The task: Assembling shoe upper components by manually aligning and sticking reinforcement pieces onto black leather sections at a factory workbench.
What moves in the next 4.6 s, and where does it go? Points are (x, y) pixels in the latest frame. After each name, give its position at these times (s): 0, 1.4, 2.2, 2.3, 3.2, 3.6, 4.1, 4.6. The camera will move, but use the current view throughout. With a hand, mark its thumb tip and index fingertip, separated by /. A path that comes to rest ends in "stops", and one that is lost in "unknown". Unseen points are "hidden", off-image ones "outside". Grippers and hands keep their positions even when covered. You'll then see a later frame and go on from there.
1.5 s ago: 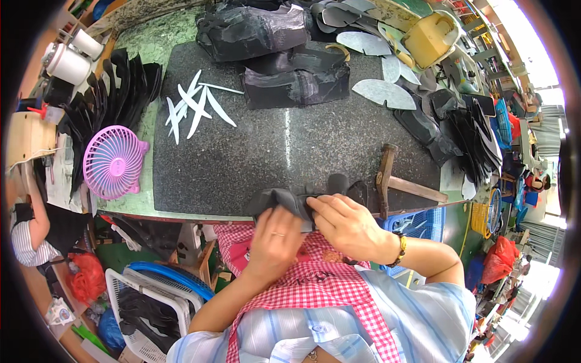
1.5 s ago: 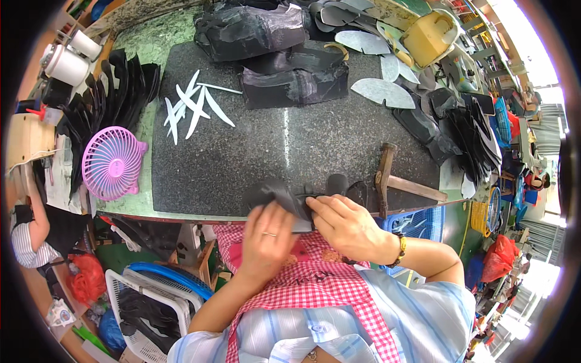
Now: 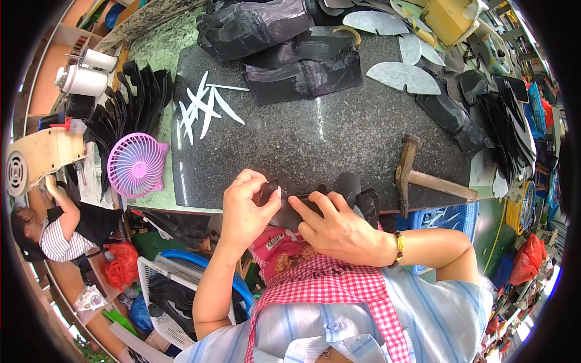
black leather heel piece with lining: (304, 205) (335, 185) (319, 202) (318, 201) (317, 200) (315, 201) (315, 197) (321, 185)
left hand: (278, 191)/(271, 193) (331, 178)/(319, 186) (328, 213)/(334, 192) (331, 214)/(336, 193) (329, 224)/(328, 201) (308, 232)/(309, 217) (307, 231)/(312, 213) (275, 219)/(282, 209)
right hand: (315, 240)/(314, 222) (355, 222)/(350, 200) (353, 178)/(354, 169) (358, 182)/(358, 174) (361, 215)/(347, 189) (349, 226)/(333, 207) (341, 223)/(335, 212) (335, 223)/(322, 204)

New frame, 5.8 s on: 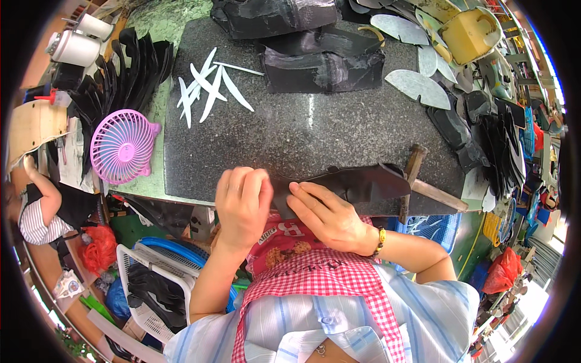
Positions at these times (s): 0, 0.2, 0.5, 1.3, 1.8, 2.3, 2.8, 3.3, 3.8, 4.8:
black leather heel piece with lining: (318, 186) (324, 188) (320, 194) (320, 186) (321, 188) (315, 197) (316, 197) (314, 199) (321, 190) hidden
left hand: (263, 179)/(262, 175) (285, 212)/(288, 195) (283, 219)/(295, 207) (309, 211)/(318, 190) (303, 215)/(310, 199) (340, 221)/(353, 197) (343, 221)/(350, 200) (340, 224)/(353, 203) (314, 224)/(327, 208) (75, 124)/(67, 123)
right hand: (306, 221)/(295, 199) (320, 227)/(304, 205) (346, 217)/(335, 195) (342, 190)/(343, 183) (367, 222)/(350, 201) (382, 185)/(381, 166) (361, 194)/(369, 180) (361, 178)/(367, 166) (390, 198)/(401, 154) (377, 117)/(373, 92)

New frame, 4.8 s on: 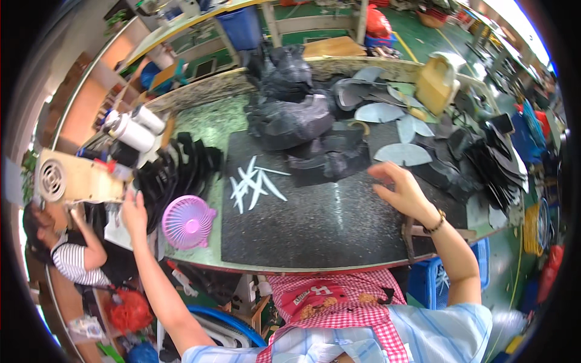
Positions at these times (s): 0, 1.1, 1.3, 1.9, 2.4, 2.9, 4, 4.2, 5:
black leather heel piece with lining: (329, 156) (336, 213) (335, 219) (337, 225) (337, 225) (336, 225) (346, 229) stops
grey half-moon reinforcement piece: (403, 153) (344, 237) (338, 237) (342, 239) (348, 240) (348, 238) (350, 238) (350, 237) (348, 246)
left hand: (139, 193)/(130, 190) (352, 265)/(340, 238) (326, 247)/(324, 238) (330, 244)/(325, 242) (342, 253)/(341, 233) (342, 255)/(341, 247) (349, 252)/(347, 251) (349, 251)/(346, 251) (333, 275)/(320, 253)
right hand: (377, 190)/(371, 172) (376, 226)/(371, 219) (359, 243)/(347, 228) (361, 254)/(348, 241) (356, 252)/(348, 243) (373, 267)/(367, 253) (375, 234)/(375, 235) (379, 234)/(380, 234) (344, 270)/(346, 248)

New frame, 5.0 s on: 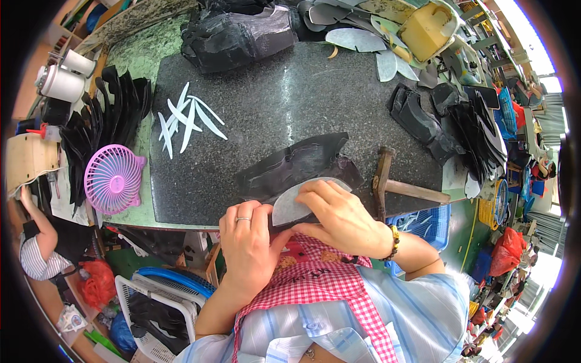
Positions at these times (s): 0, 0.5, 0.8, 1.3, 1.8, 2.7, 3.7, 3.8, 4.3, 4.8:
black leather heel piece with lining: (298, 176) (293, 180) (295, 178) (305, 232) (311, 273) (273, 187) (279, 188) (278, 188) (276, 197) (285, 202)
grey half-moon reinforcement piece: (304, 198) (317, 183) (306, 197) hidden hidden (296, 200) (293, 212) (294, 208) (303, 217) hidden
thin white curved strip: (210, 110) (210, 110) (210, 110) (210, 110) (210, 110) (208, 139) (285, 197) (281, 197) hidden hidden
left hand: (287, 232)/(268, 206) (277, 227)/(281, 210) (269, 216)/(271, 200) (307, 247)/(298, 236) (306, 288)/(303, 268) (296, 234)/(281, 201) (270, 206)/(267, 200) (282, 219)/(273, 202) (304, 230)/(286, 206) (278, 234)/(273, 211)
right hand: (300, 228)/(302, 200) (319, 206)/(308, 190) (313, 225)/(300, 206) (322, 237)/(314, 208) (325, 276)/(313, 267) (233, 149)/(245, 141) (303, 193)/(307, 182) (304, 190)/(309, 175) (293, 206)/(292, 192) (294, 225)/(283, 198)

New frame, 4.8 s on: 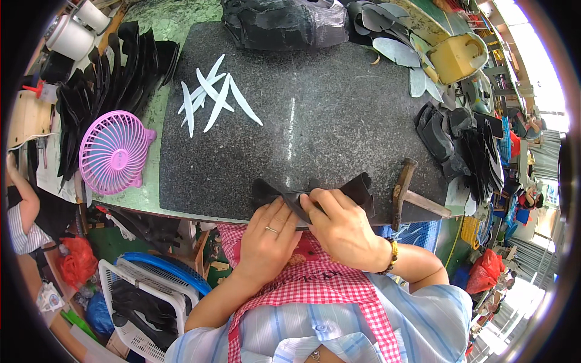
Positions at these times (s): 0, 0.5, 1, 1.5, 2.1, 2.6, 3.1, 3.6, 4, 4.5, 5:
black leather heel piece with lining: (309, 200) (307, 204) (300, 205) (287, 210) (290, 208) (293, 208) (307, 208) (312, 192) (311, 193) (304, 206) (306, 208)
left hand: (295, 232)/(294, 208) (272, 193)/(257, 212) (270, 214)/(269, 208) (252, 204)/(247, 197) (260, 191)/(254, 196) (263, 193)/(257, 192) (290, 227)/(277, 198) (319, 196)/(316, 187) (315, 199)/(311, 187) (314, 225)/(319, 206) (322, 225)/(331, 201)
right hand: (316, 225)/(308, 196) (304, 233)/(292, 205) (289, 223)/(295, 211) (290, 212)/(293, 207) (284, 242)/(286, 202) (294, 239)/(288, 223) (347, 205)/(347, 162) (334, 232)/(334, 215) (325, 231)/(328, 200) (345, 209)/(352, 204) (345, 208)/(348, 198)

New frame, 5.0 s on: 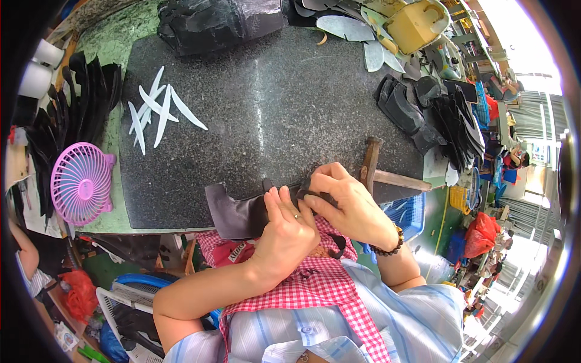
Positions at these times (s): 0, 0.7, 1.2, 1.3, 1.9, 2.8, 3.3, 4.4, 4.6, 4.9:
black leather heel piece with lining: (271, 205) (274, 205) (266, 203) (267, 202) (268, 200) (265, 178) (260, 183) stops
left hand: (291, 219)/(296, 193) (275, 230)/(267, 209) (257, 232)/(258, 214) (256, 230)/(259, 212) (262, 224)/(256, 208) (258, 200)/(254, 188) (288, 214)/(270, 191) (288, 218)/(278, 193) stops
right hand: (309, 200)/(311, 189) (301, 211)/(295, 186) (295, 221)/(271, 202) (310, 220)/(292, 193) (303, 218)/(296, 196) (279, 178)/(281, 165) (282, 186)/(285, 177) (281, 175)/(278, 166) stops

